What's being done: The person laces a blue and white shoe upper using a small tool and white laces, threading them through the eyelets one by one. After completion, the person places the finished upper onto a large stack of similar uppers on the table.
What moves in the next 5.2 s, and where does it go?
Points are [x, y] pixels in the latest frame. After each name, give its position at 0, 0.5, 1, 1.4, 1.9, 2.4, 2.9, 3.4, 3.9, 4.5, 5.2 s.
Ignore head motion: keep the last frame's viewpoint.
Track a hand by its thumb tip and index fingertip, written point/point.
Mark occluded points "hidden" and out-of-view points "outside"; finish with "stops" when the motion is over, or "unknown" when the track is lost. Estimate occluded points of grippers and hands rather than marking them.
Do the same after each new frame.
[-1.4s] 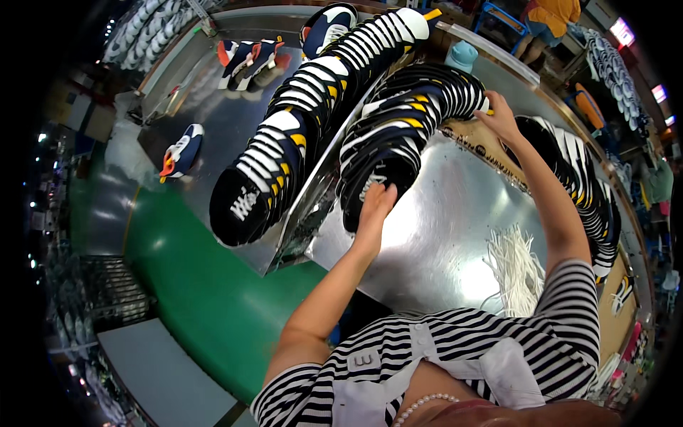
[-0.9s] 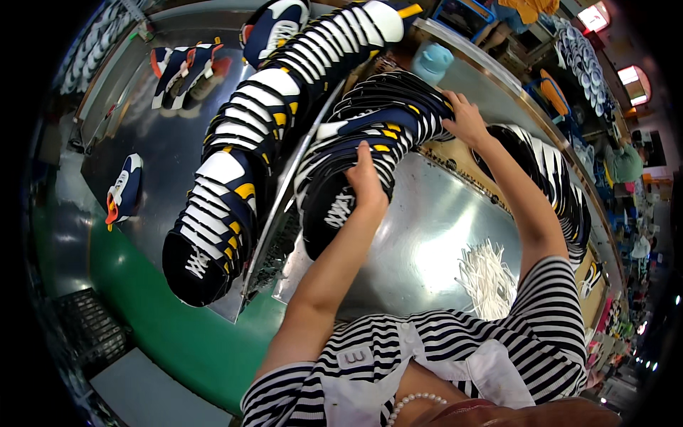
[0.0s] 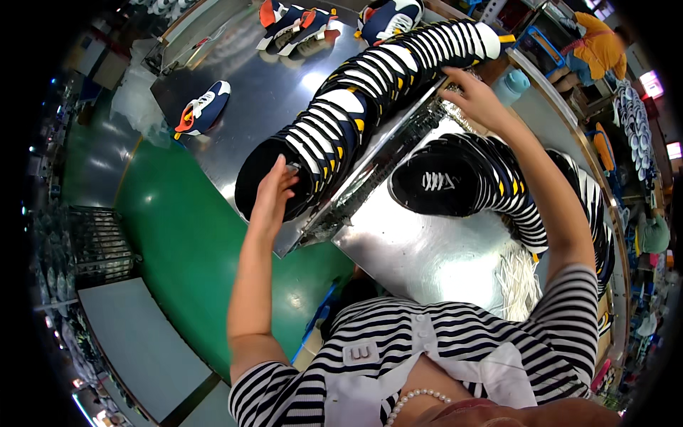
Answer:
stack of navy, white and yellow shoe uppers: [318, 139] [341, 115] [361, 206] [379, 225] [414, 192] [418, 186] [418, 186] [418, 186] [418, 186] [402, 190] [465, 197]
stack of navy and white shoe uppers with yellow tab: [438, 48] [438, 48] [438, 48] [438, 48] [438, 48] [438, 48] [427, 50] [556, 180] [534, 174] [538, 173] [540, 187]
left hand: [281, 161]/[291, 166] [356, 101]/[337, 100] [377, 259]/[373, 225] [404, 264]/[392, 245] [434, 228]/[424, 215] [401, 246]/[411, 229] [440, 47]/[429, 48] [559, 198]/[554, 181] [496, 233]/[485, 216] [403, 193]/[393, 185] [507, 136]/[502, 140]
right hand: [442, 95]/[445, 72] [402, 75]/[400, 57] [456, 199]/[463, 166] [456, 210]/[458, 184] [472, 198]/[490, 176] [507, 96]/[513, 78] [475, 45]/[489, 30] [574, 235]/[593, 229] [589, 217]/[574, 211] [584, 213]/[565, 208] [575, 211]/[556, 204]

